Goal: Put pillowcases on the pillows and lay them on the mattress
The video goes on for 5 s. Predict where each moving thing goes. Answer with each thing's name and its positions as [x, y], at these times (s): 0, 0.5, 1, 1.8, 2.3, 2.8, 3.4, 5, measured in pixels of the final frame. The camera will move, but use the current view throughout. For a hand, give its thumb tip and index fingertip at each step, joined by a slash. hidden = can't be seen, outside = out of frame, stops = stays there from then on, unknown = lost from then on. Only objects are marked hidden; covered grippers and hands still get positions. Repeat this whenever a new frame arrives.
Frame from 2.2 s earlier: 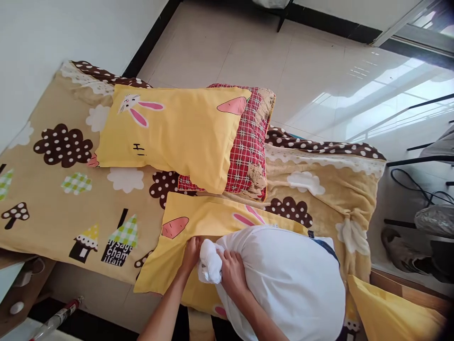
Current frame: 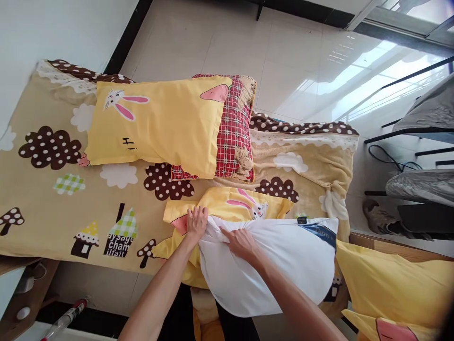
white pillow insert: [268, 265] [269, 264] [277, 259] [269, 249] [275, 249] [274, 252] [267, 247] [270, 249]
yellow rabbit-print pillowcase: [209, 213] [208, 217] [205, 224] [202, 221] [198, 226] [201, 227] [200, 227] [201, 231]
left hand: [201, 216]/[206, 211] [196, 228]/[201, 226] [220, 231]/[226, 226] [195, 249]/[196, 238] [204, 267]/[199, 245] [210, 261]/[210, 246] [219, 270]/[222, 264] [232, 268]/[231, 270]
right hand: [228, 240]/[220, 229] [228, 231]/[222, 227] [222, 225]/[217, 222] [230, 270]/[217, 257] [224, 249]/[213, 240] [211, 263]/[216, 269] [258, 282]/[248, 277] [265, 299]/[256, 298]

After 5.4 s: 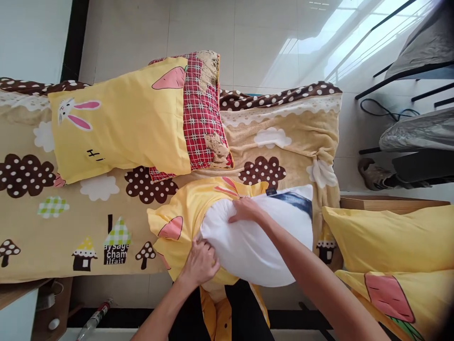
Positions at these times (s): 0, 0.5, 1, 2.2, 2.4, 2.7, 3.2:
white pillow insert: [255, 237] [256, 250] [256, 244] [241, 247] [239, 248] [245, 258] [244, 250]
yellow rabbit-print pillowcase: [190, 223] [187, 226] [193, 230] [178, 228] [186, 228] [184, 246] [187, 237]
left hand: [218, 259]/[215, 259] [204, 224]/[208, 219] [227, 222]/[231, 222] [191, 222]/[194, 211] [187, 245]/[190, 228] [208, 238]/[210, 223] [203, 269]/[200, 270]
right hand: [229, 222]/[233, 208] [233, 230]/[227, 228] [213, 222]/[209, 219] [248, 246]/[254, 213] [272, 246]/[271, 230] [249, 255]/[248, 239] [268, 264]/[267, 246]

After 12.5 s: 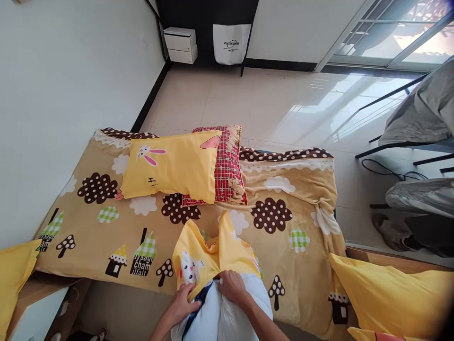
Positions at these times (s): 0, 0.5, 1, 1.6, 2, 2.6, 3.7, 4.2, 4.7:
white pillow insert: [223, 311] [233, 308] [220, 312] [230, 307] [226, 304] [222, 301] hidden [208, 306] [201, 292]
yellow rabbit-print pillowcase: [215, 258] [216, 261] [214, 259] [212, 253] [211, 250] [212, 247] [214, 259] [217, 250] [220, 244]
left hand: [197, 303]/[197, 291] [199, 291]/[201, 289] [179, 315]/[179, 307] [190, 285]/[190, 284] [189, 297]/[188, 292] [187, 287]/[187, 276] [215, 280]/[217, 282] [204, 262]/[210, 262] [193, 243]/[196, 239]
right hand: [223, 285]/[217, 279] [217, 336]/[211, 307] [211, 292]/[206, 284] [227, 280]/[218, 269] [224, 273]/[217, 266] [213, 273]/[208, 267] unknown

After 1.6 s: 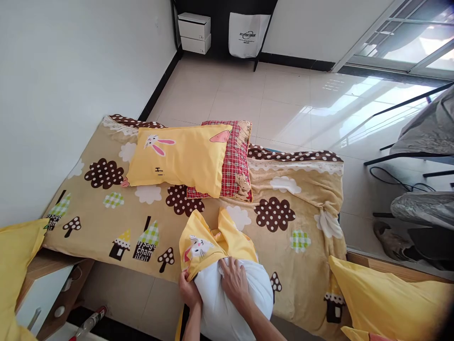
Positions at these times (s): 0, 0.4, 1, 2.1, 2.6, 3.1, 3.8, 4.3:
white pillow insert: [231, 298] [227, 295] [223, 292] hidden [210, 295] [204, 282] [195, 264] [185, 260]
yellow rabbit-print pillowcase: [215, 246] [214, 243] [216, 240] [217, 252] [220, 243] [224, 238] [210, 236] [207, 236]
left hand: [192, 275]/[192, 273] [191, 286]/[190, 280] [190, 276]/[190, 266] [217, 272]/[219, 274] [207, 253]/[214, 254] [198, 235]/[201, 231] [165, 232]/[167, 234] [155, 229]/[157, 234]
right hand: [229, 273]/[220, 262] [226, 266]/[219, 259] [216, 265]/[211, 259] unknown

